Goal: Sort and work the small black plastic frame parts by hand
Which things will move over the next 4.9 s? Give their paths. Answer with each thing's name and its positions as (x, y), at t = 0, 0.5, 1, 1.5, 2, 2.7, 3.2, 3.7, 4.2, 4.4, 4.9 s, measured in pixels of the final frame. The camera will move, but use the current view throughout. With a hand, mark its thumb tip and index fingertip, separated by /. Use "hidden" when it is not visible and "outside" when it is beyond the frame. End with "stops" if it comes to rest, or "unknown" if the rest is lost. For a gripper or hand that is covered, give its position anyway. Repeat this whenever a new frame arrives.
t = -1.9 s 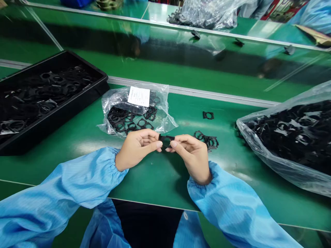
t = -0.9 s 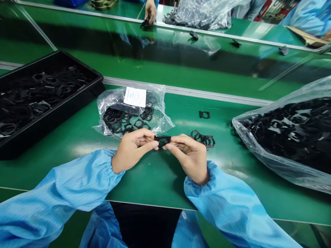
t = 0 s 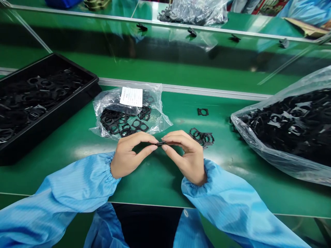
left hand: (156, 145)/(156, 144) (157, 147)/(156, 147) (158, 148)/(158, 148) (156, 146)/(157, 146) (156, 148)/(156, 148) (155, 146)/(155, 146) (154, 145)/(154, 146) (158, 139)/(153, 137) (157, 141)/(155, 135) (158, 141)/(155, 142) (157, 139)/(156, 145)
right hand: (162, 143)/(161, 141) (164, 144)/(164, 144) (164, 145)/(164, 144) (161, 146)/(164, 145) (163, 145)/(165, 148) (163, 145)/(162, 146) (164, 144)/(161, 146) (164, 146)/(161, 141) (160, 141)/(164, 145) (161, 140)/(164, 146) (161, 140)/(165, 149)

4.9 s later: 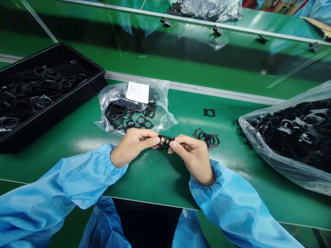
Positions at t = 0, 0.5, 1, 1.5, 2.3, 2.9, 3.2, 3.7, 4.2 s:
small black plastic frame part: (166, 141) (166, 140) (165, 139) (165, 141) (165, 141) (160, 145) (162, 145) stops
left hand: (164, 138)/(161, 144) (163, 136)/(163, 140) (163, 138)/(161, 136) (165, 137)/(161, 138) (163, 140)/(162, 137) (162, 147)/(160, 148) (165, 147)/(163, 146) (163, 150)/(161, 148) (166, 148)/(163, 145)
right hand: (167, 140)/(170, 150) (167, 140)/(165, 152) (166, 142)/(167, 152) (166, 144)/(169, 152) (164, 144)/(170, 148) (160, 148)/(165, 153) (161, 147)/(168, 152) (162, 145)/(169, 149) (164, 143)/(170, 149)

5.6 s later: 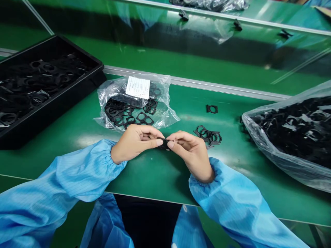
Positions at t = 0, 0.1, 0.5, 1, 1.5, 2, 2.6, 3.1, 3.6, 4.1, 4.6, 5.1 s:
left hand: (164, 142)/(163, 139) (164, 143)/(163, 140) (165, 143)/(162, 138) (164, 146)/(162, 142) (167, 140)/(160, 138) (169, 145)/(161, 141) (165, 149)/(161, 146) (166, 143)/(161, 139) (166, 138)/(162, 134) (165, 138)/(164, 132) (165, 141)/(162, 135) (165, 146)/(163, 134)
right hand: (165, 142)/(168, 142) (165, 142)/(167, 142) (164, 143)/(169, 143) (161, 144)/(168, 147) (165, 140)/(166, 140) (165, 145)/(168, 145) (160, 149)/(167, 149) (165, 147)/(168, 144) (166, 143)/(170, 143) (168, 139)/(174, 139) stops

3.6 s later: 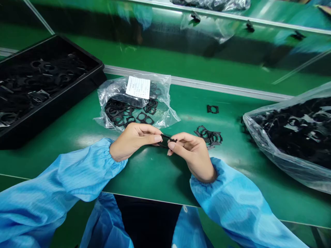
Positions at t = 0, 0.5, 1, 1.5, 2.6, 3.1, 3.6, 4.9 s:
small black plastic frame part: (167, 141) (169, 138) (168, 140) (168, 139) (168, 140) (169, 137) (172, 136) (168, 141)
left hand: (166, 138)/(162, 135) (165, 138)/(164, 133) (166, 141)/(162, 135) (165, 146)/(163, 134) (165, 140)/(160, 134) (166, 138)/(164, 131) (170, 131)/(165, 133) (167, 135)/(163, 137)
right hand: (167, 143)/(170, 144) (169, 139)/(174, 140) (167, 139)/(174, 140) (169, 138)/(173, 139) (168, 139)/(174, 144) (168, 139)/(174, 141) (170, 134)/(172, 144) (167, 142)/(172, 145)

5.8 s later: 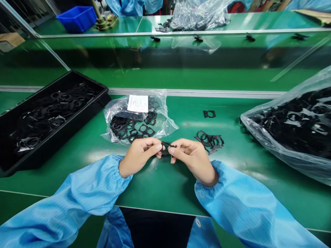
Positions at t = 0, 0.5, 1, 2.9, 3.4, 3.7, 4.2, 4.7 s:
small black plastic frame part: (166, 149) (166, 149) (169, 149) hidden hidden (174, 145) (171, 145) (167, 152)
right hand: (166, 147)/(170, 151) (166, 148)/(171, 153) (161, 152)/(165, 153) unknown

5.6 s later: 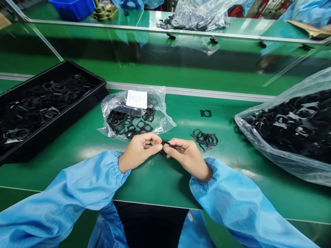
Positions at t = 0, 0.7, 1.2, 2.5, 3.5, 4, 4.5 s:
small black plastic frame part: (165, 146) (166, 148) (167, 148) (166, 149) (172, 147) stops

